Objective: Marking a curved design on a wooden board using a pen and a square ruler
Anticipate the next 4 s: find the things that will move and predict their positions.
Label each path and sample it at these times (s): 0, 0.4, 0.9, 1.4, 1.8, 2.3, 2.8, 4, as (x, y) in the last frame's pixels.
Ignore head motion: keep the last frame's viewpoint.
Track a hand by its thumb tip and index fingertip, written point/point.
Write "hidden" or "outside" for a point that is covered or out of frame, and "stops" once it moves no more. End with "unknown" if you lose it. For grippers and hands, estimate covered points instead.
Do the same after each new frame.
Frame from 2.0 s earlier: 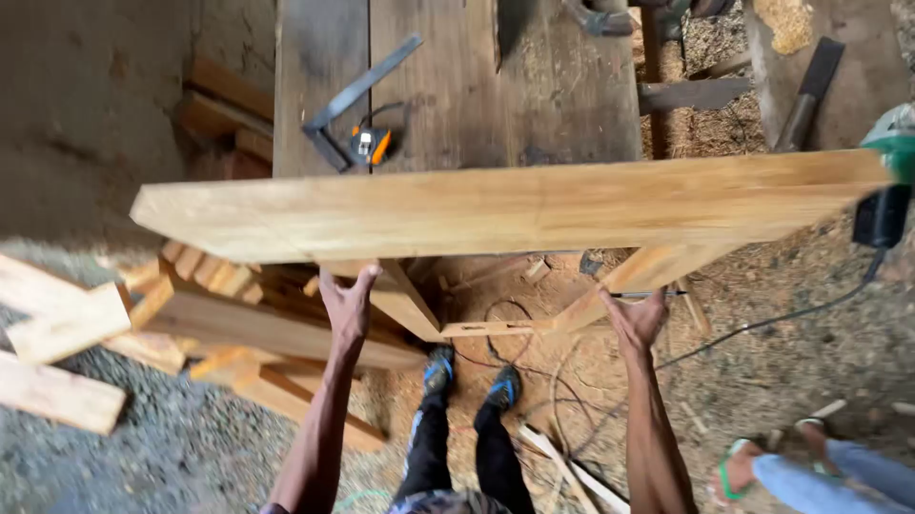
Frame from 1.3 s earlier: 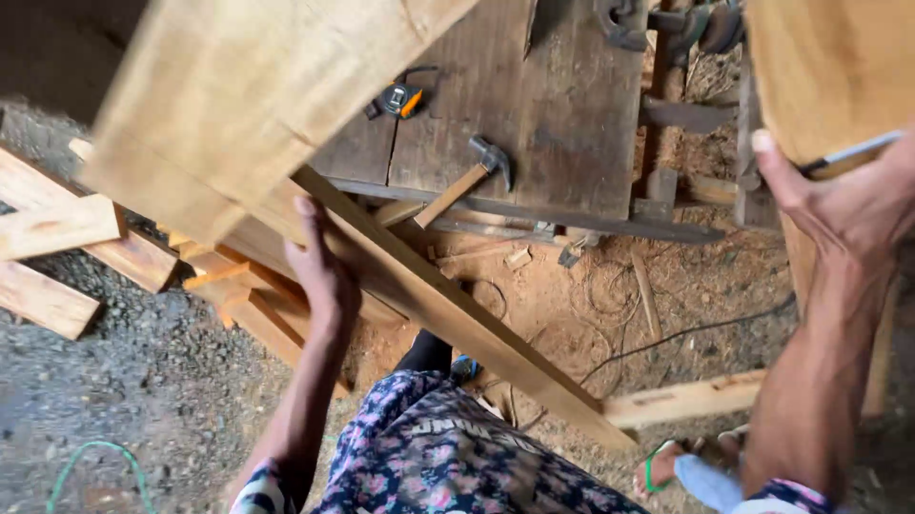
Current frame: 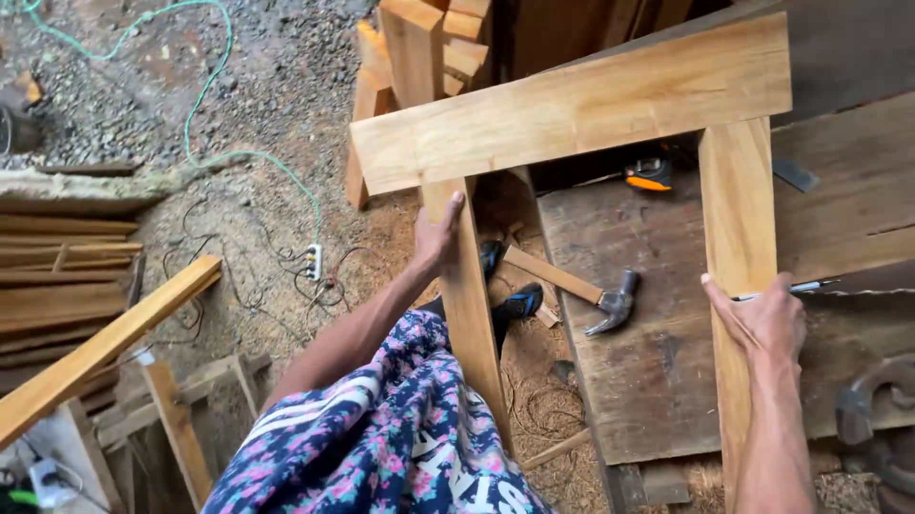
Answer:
ballpoint pen with black ends: (779, 291) (779, 308) (650, 342) (713, 416) (612, 139) (555, 127) (796, 272) (552, 110)
left hand: (459, 194)/(456, 200) (456, 198)/(444, 213) (478, 202)/(464, 225) (479, 217)/(463, 221) (484, 261)/(473, 257) (442, 271)/(443, 260) (502, 208)/(503, 191) (488, 230)/(468, 229)
right hand: (704, 281)/(769, 293) (695, 314)/(769, 301) (656, 315)/(649, 303) (742, 411)/(727, 375) (596, 110)/(604, 119) (557, 107)/(556, 116) (763, 239)/(775, 245) (540, 92)/(549, 98)

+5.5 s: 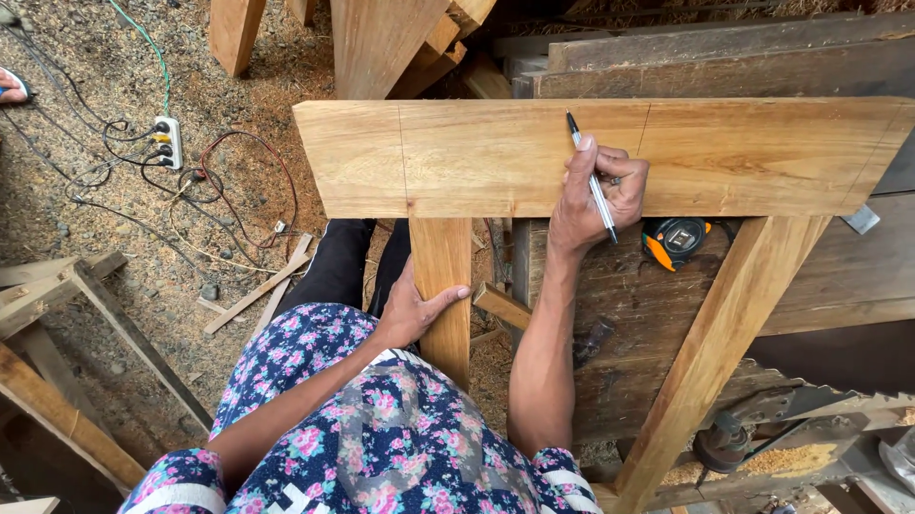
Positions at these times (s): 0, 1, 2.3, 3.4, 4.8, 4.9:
ballpoint pen with black ends: (592, 178) (588, 188) (585, 177) (586, 177) (576, 188) (574, 188)
left hand: (472, 287)/(440, 258) (469, 290)/(440, 262) (468, 287)/(438, 258) (470, 284)/(439, 256) (418, 317)/(401, 303) (394, 320)/(395, 300)
right hand: (590, 137)/(588, 162) (582, 148)/(586, 164) (591, 139)/(585, 174) (593, 139)/(584, 171) (602, 155)/(580, 183) (602, 156)/(579, 183)

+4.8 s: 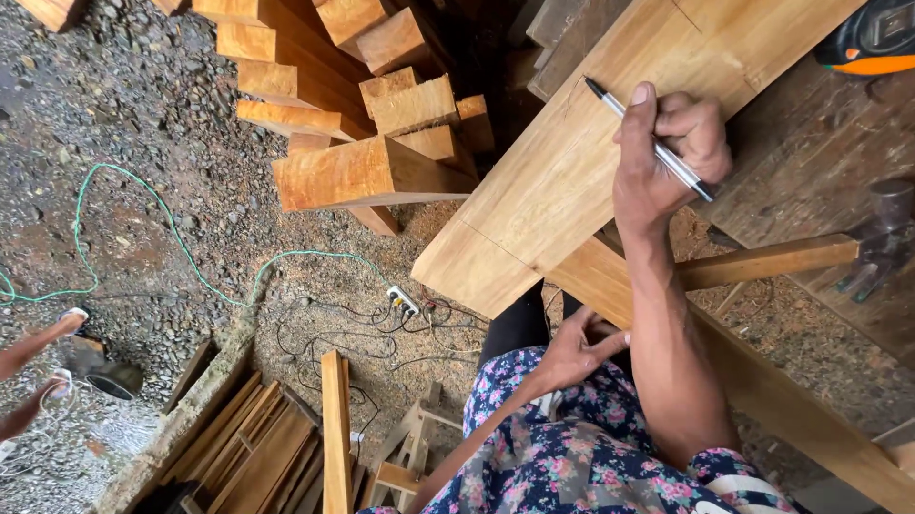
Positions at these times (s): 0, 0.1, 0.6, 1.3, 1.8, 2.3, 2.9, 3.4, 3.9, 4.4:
ballpoint pen with black ends: (649, 140) (647, 142) (648, 157) (639, 154) (638, 169) (627, 157) (641, 160) (638, 174) (633, 132) (640, 159)
left hand: (628, 337)/(605, 332) (609, 351)/(601, 329) (568, 345)/(564, 333) (570, 353)/(565, 336) (598, 358)/(583, 338) (607, 382)/(596, 363) (619, 389)/(602, 377) stops
right hand: (645, 90)/(650, 130) (646, 90)/(650, 130) (638, 103)/(649, 142) (620, 109)/(634, 155) (613, 126)/(635, 166) (596, 121)/(623, 159) (603, 124)/(632, 154) (609, 147)/(632, 151) (601, 87)/(628, 120) (593, 126)/(630, 149)

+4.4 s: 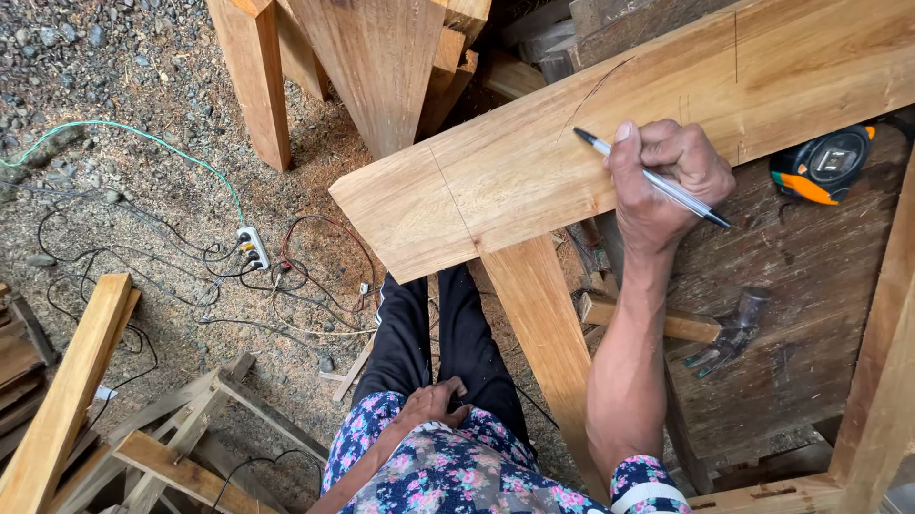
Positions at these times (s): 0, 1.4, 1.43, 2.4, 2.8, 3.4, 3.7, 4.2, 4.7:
ballpoint pen with black ends: (652, 177) (626, 218) (625, 218) (608, 234) (593, 240) (595, 237) (587, 243) (570, 228) (687, 175)
left hand: (468, 408)/(462, 395) (451, 412)/(444, 397) stops
right hand: (628, 123)/(645, 164) (607, 166)/(620, 201) (606, 167)/(619, 203) (593, 184)/(607, 219) (576, 191)/(591, 227) (581, 190)/(591, 222) (571, 193)/(583, 226) (561, 200)/(571, 206) (688, 114)/(686, 140)

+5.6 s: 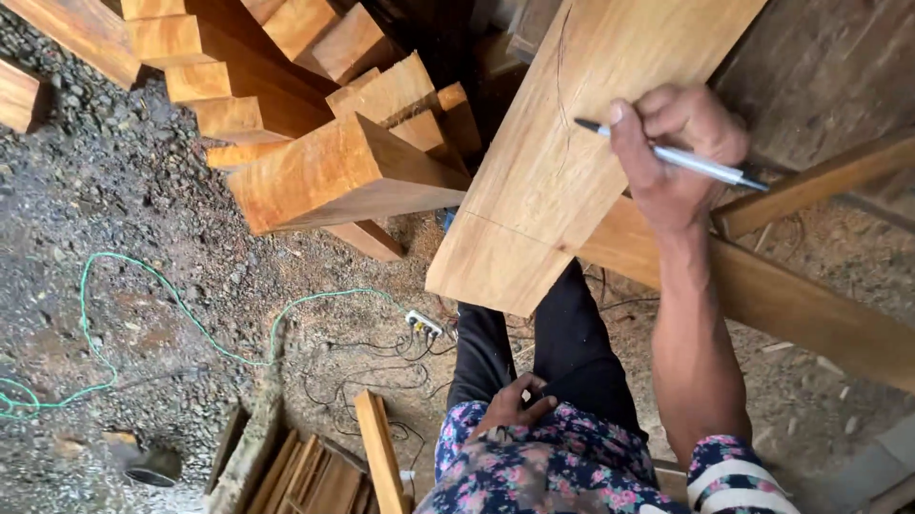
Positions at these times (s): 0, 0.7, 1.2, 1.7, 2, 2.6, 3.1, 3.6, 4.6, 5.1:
ballpoint pen with black ends: (672, 156) (666, 150) (661, 179) (647, 220) (636, 225) (633, 235) (628, 239) (642, 232) (634, 205) (634, 205)
left hand: (554, 399)/(544, 395) (533, 407)/(526, 400) (531, 409)/(524, 398) (520, 410)/(514, 400) (517, 412)/(512, 399) (514, 412)/(509, 398) (515, 410)/(510, 398) (518, 411)/(512, 395) (604, 400)/(591, 388) (603, 400)/(590, 389)
right hand: (625, 100)/(647, 129) (605, 96)/(640, 126) (607, 127)/(639, 157) (605, 169)/(624, 198) (617, 167)/(625, 199) (608, 180)/(622, 214) (603, 185)/(614, 217) (606, 181)/(628, 207) (579, 170)/(616, 196) (580, 173)/(617, 196)

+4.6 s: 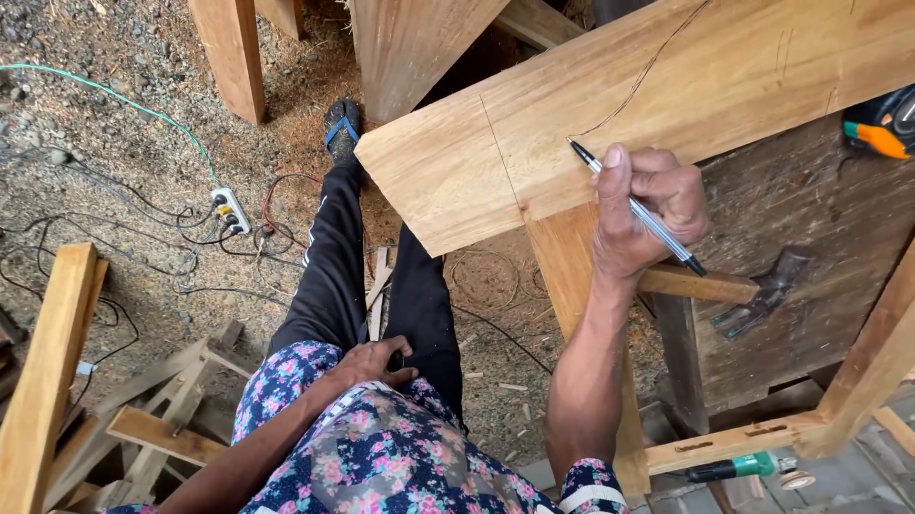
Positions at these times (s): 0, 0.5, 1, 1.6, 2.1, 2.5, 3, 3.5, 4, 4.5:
ballpoint pen with black ends: (638, 208) (636, 209) (637, 210) (791, 90) (687, 171) (688, 179) (689, 180) (666, 206) (641, 220) (651, 219)
left hand: (417, 372)/(408, 357) (416, 372)/(407, 357) (415, 372)/(405, 355) (407, 366)/(399, 352) (404, 362)/(396, 347) (392, 358)/(385, 345) (379, 356)/(373, 343) (376, 356)/(368, 342) stops
right hand: (620, 144)/(625, 191) (617, 147)/(624, 192) (620, 145)/(627, 191) outside/(791, 50) (693, 65)/(675, 131) (695, 78)/(685, 140) (698, 80)/(685, 144) (674, 120)/(660, 171) (646, 140)/(637, 190) (664, 139)/(651, 176)

